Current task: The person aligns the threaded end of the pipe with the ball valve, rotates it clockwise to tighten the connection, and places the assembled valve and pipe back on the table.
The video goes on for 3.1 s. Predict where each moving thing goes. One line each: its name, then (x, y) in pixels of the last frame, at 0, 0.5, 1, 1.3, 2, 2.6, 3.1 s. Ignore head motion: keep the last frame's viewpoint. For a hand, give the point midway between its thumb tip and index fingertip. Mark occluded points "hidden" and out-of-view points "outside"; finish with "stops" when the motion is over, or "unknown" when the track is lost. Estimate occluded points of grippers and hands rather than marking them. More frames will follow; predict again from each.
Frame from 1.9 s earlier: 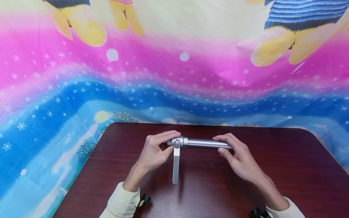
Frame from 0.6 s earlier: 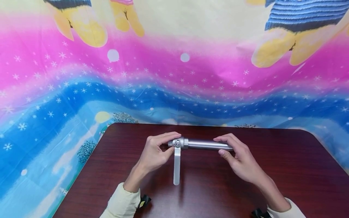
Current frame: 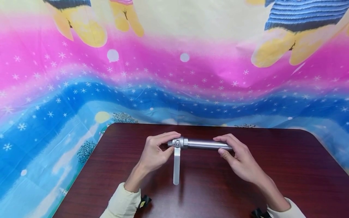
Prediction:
steel ball valve with lever handle: (178, 144) (178, 143) (178, 144) (176, 146) (176, 152) (177, 159) (176, 163)
threaded steel pipe: (210, 145) (211, 145) (210, 146) (209, 148) (207, 155) (206, 161) (205, 166)
left hand: (179, 142) (179, 141) (178, 143) (177, 145) (177, 152) (178, 158) (177, 162)
right hand: (218, 146) (219, 145) (217, 147) (217, 150) (217, 157) (214, 164) (212, 168)

